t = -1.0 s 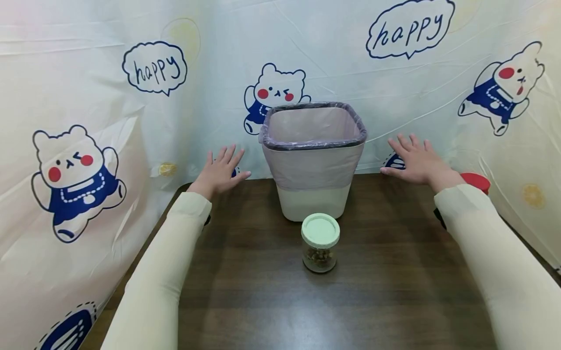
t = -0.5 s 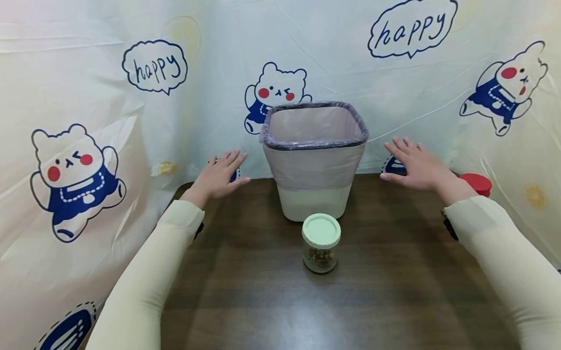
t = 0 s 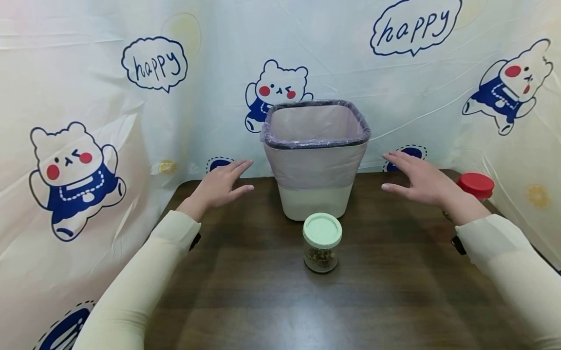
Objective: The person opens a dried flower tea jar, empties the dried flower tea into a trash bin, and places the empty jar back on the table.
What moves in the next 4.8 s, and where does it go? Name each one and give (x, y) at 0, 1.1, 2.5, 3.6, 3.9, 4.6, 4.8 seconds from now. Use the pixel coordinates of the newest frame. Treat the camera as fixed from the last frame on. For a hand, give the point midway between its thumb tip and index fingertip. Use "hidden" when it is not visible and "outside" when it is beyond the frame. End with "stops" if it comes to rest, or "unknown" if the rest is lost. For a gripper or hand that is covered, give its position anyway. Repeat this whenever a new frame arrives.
left hand: (244, 175) (266, 203) (307, 229) (316, 232) stops
right hand: (376, 173) (350, 208) (320, 240) (313, 243) stops

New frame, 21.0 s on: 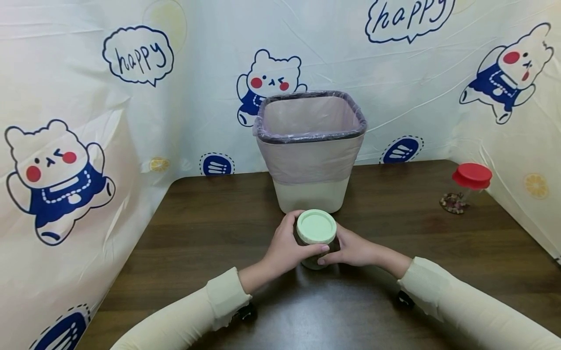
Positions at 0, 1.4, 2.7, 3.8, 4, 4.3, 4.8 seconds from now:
light green jar lid: (316, 227) (317, 227) (317, 225) (303, 206) (299, 204) (293, 201) (284, 201)
left hand: (309, 230) (308, 228) (310, 226) (294, 207) (291, 204) (284, 201) (277, 200)

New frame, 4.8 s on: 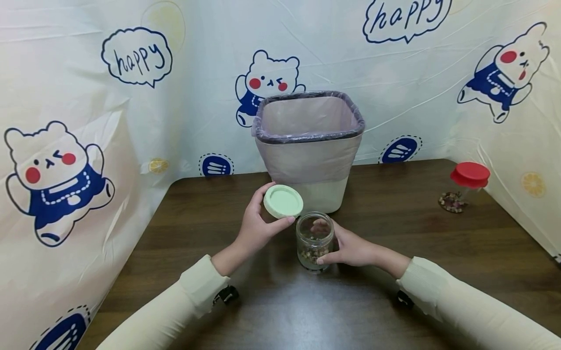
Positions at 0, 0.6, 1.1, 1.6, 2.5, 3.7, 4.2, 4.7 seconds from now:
light green jar lid: (283, 201) (276, 203) (276, 207) (278, 215) (280, 226) (284, 230) stops
left hand: (275, 200) (270, 201) (271, 204) (273, 213) (277, 224) (281, 229) (283, 233) (284, 235)

